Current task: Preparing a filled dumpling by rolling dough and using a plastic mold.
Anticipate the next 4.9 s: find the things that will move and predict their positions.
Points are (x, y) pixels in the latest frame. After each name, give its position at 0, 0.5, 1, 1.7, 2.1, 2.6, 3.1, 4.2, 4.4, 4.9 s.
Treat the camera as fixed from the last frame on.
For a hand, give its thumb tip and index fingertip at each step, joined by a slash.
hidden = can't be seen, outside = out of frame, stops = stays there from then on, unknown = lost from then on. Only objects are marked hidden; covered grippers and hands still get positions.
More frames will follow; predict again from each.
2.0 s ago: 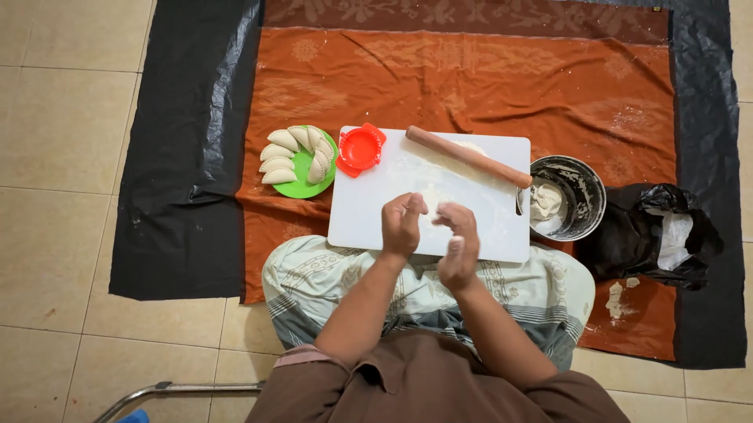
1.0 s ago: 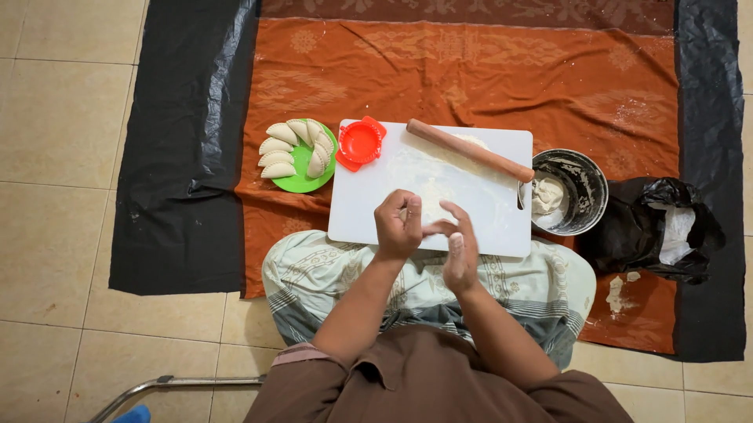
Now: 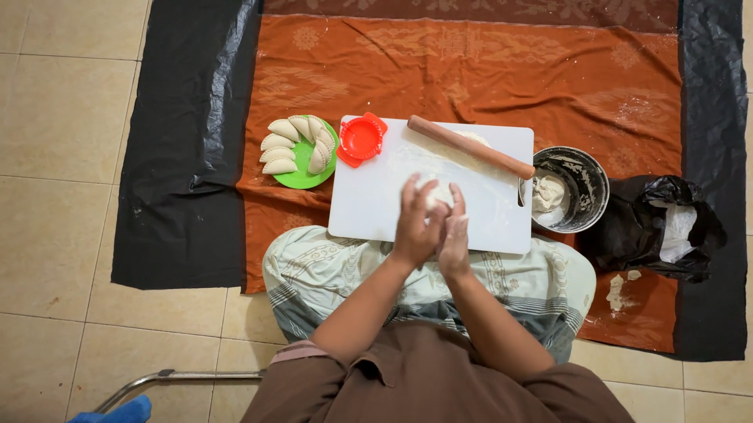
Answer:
small white dough ball: (434, 197) (427, 209) hidden hidden (455, 210) (450, 211) (412, 221) (407, 220) (431, 219) (471, 215)
left hand: (442, 202)/(437, 180) (418, 185)/(430, 188) (436, 208)/(442, 195) (415, 190)/(414, 190) (419, 185)/(428, 182) (448, 225)/(449, 198) (406, 195)/(422, 223) (422, 206)/(421, 229) (419, 198)/(436, 201) (435, 217)/(445, 208)
right hand: (472, 216)/(453, 183) (430, 221)/(421, 194) (468, 193)/(451, 224) (431, 223)/(417, 210) (462, 202)/(441, 205) (480, 208)/(465, 187) (433, 251)/(425, 211) (472, 235)/(462, 202) (436, 249)/(437, 208) (469, 207)/(470, 201)

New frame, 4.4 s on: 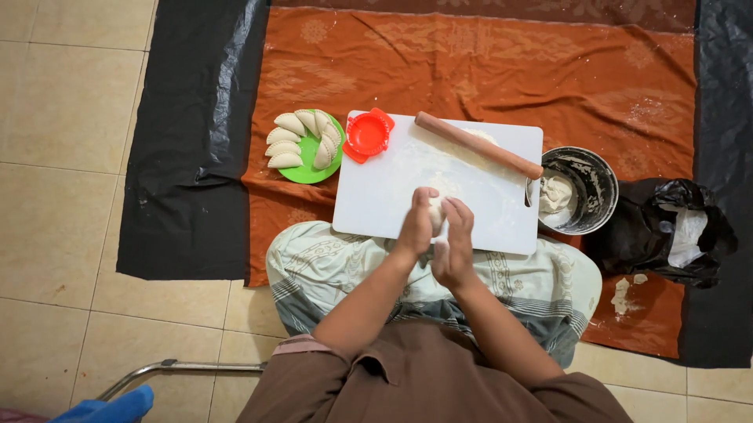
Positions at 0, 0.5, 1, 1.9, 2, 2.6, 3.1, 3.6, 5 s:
small white dough ball: (435, 211) (475, 208) (413, 217) (450, 210) (426, 205) (452, 211) (474, 217) (419, 215) hidden
left hand: (423, 190)/(440, 194) (439, 209)/(450, 200) (408, 197)/(423, 214) (454, 228)/(452, 199) (430, 205)/(429, 192) (417, 197)/(423, 199) (439, 214)/(441, 204) (410, 190)/(430, 207) (374, 184)/(379, 187)
right hand: (440, 242)/(441, 201) (474, 200)/(475, 193) (468, 223)/(441, 213) (483, 207)/(463, 194) (471, 222)/(445, 197) (440, 224)/(422, 221) (468, 205)/(469, 206) (474, 238)/(450, 216) (436, 187)/(431, 181)

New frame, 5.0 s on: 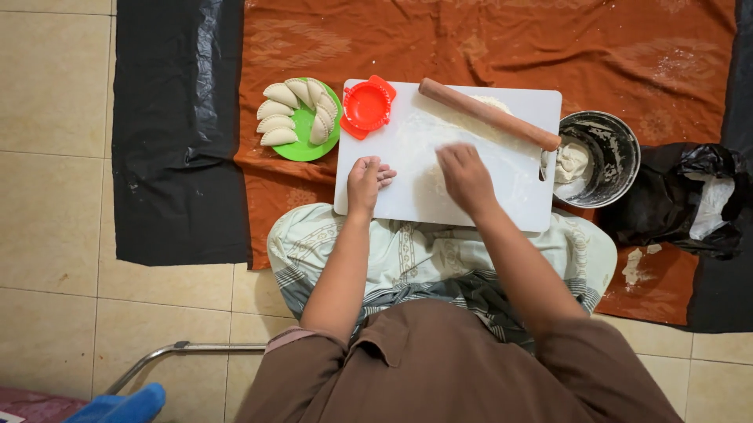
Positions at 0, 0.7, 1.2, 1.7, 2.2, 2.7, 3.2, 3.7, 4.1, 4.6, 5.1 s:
small white dough ball: hidden hidden hidden (503, 174) (477, 185) (452, 196) (465, 180) (447, 182) (452, 183) (450, 182) (450, 201)
left hand: (375, 158)/(380, 160) (370, 160)/(375, 161) (370, 159)/(374, 160) (371, 159)/(374, 159) (370, 158)/(374, 159) (371, 161)/(373, 161) (372, 163)/(374, 162) (374, 167)/(376, 165) (379, 171)/(380, 169) (381, 172)/(384, 171) (421, 185)/(420, 181)
right hand: (442, 160)/(438, 154) (420, 174)/(411, 170) (475, 157)/(470, 154) (495, 175)/(506, 166) (451, 183)/(453, 171) (442, 200)/(439, 195) (473, 178)/(464, 169) (450, 189)/(446, 166) (449, 187)/(448, 171) (446, 188)/(450, 171) (467, 173)/(449, 184)

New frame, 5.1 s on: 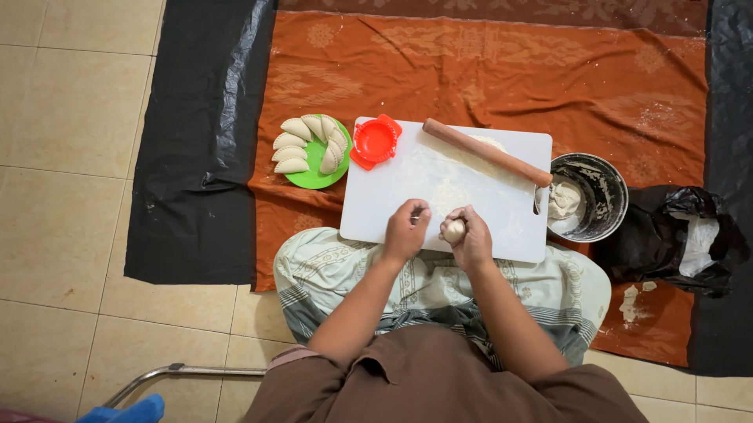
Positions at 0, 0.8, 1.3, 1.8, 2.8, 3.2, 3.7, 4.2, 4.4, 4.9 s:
small white dough ball: (454, 230) (423, 212) (443, 213) (463, 215) (450, 229) (481, 220) (415, 215) (453, 222) (467, 225) (457, 214)
left hand: (427, 213)/(427, 210) (432, 194)/(436, 209) (437, 195)/(435, 193) (462, 222)/(461, 199) (432, 201)/(432, 193) (446, 213)/(449, 197) (429, 196)/(431, 222) (440, 206)/(444, 197) (450, 225)/(451, 200) (459, 230)/(459, 204)
right hand: (471, 205)/(454, 215) (482, 218)/(457, 202) (447, 210)/(441, 212) (492, 210)/(475, 201) (440, 222)/(443, 223) (478, 207)/(476, 211) (478, 234)/(453, 217) (465, 225)/(447, 219) (452, 215)/(456, 219) (481, 213)/(458, 196)

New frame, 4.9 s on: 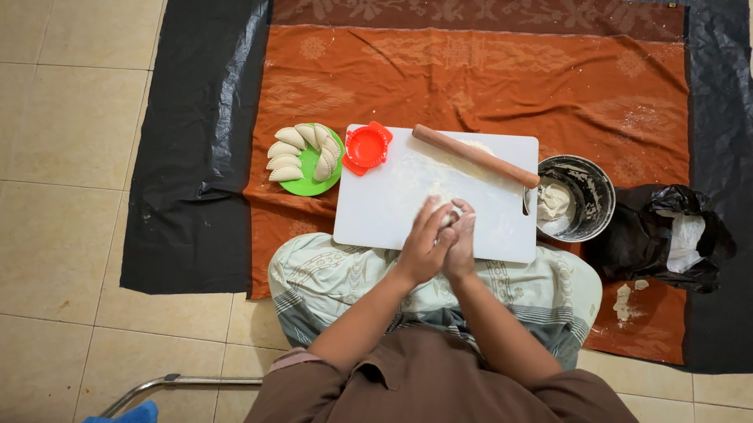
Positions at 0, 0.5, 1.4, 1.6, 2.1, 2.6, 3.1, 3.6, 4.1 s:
small white dough ball: (451, 215) (422, 216) (437, 207) (416, 220) (438, 223) (459, 226) (422, 216) (460, 240) (419, 215)
left hand: (453, 230)/(452, 206) (421, 199)/(429, 225) (435, 209)/(437, 194) (402, 201)/(421, 209) (427, 206)/(432, 199) (451, 232)/(454, 211) (441, 203)/(436, 221) (436, 228)/(447, 222) (425, 206)/(431, 200)
right hand: (474, 214)/(451, 198) (455, 242)/(434, 215) (471, 235)/(457, 201) (455, 243)/(442, 213) (446, 228)/(441, 221) (486, 223)/(474, 208) (470, 245)/(454, 217) (437, 240)/(452, 240) (464, 235)/(453, 201)

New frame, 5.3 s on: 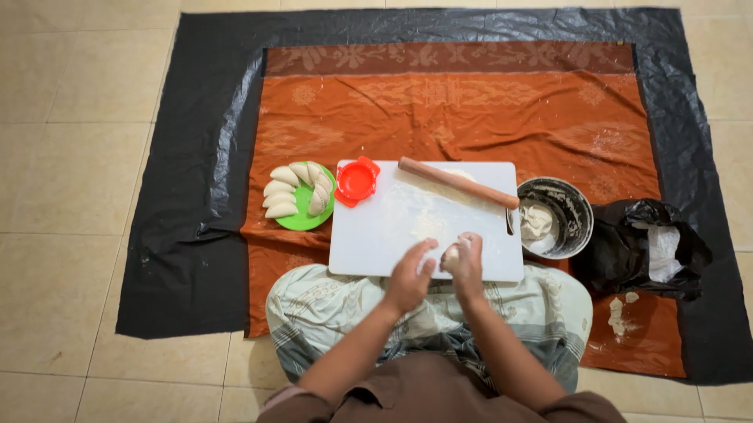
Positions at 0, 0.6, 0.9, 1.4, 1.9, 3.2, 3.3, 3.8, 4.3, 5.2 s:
small white dough ball: (453, 255) (422, 243) (403, 247) (419, 247) (434, 248) hidden hidden hidden hidden (421, 251)
left hand: (436, 259)/(438, 243) (419, 234)/(424, 235) (418, 231)/(413, 248) (413, 230)/(415, 228) (436, 253)/(433, 231) (350, 224)/(375, 231) (348, 226)/(376, 232) (341, 229)/(372, 233) (339, 232)/(370, 233) (351, 227)/(370, 233)
right hand: (463, 237)/(461, 234) (461, 257)/(448, 228) (461, 268)/(440, 241) (434, 256)/(423, 250) (455, 244)/(445, 227) (400, 228)/(414, 230) (398, 227)/(409, 224) (433, 266)/(422, 250) (418, 220)/(411, 198) (416, 251)/(418, 243)

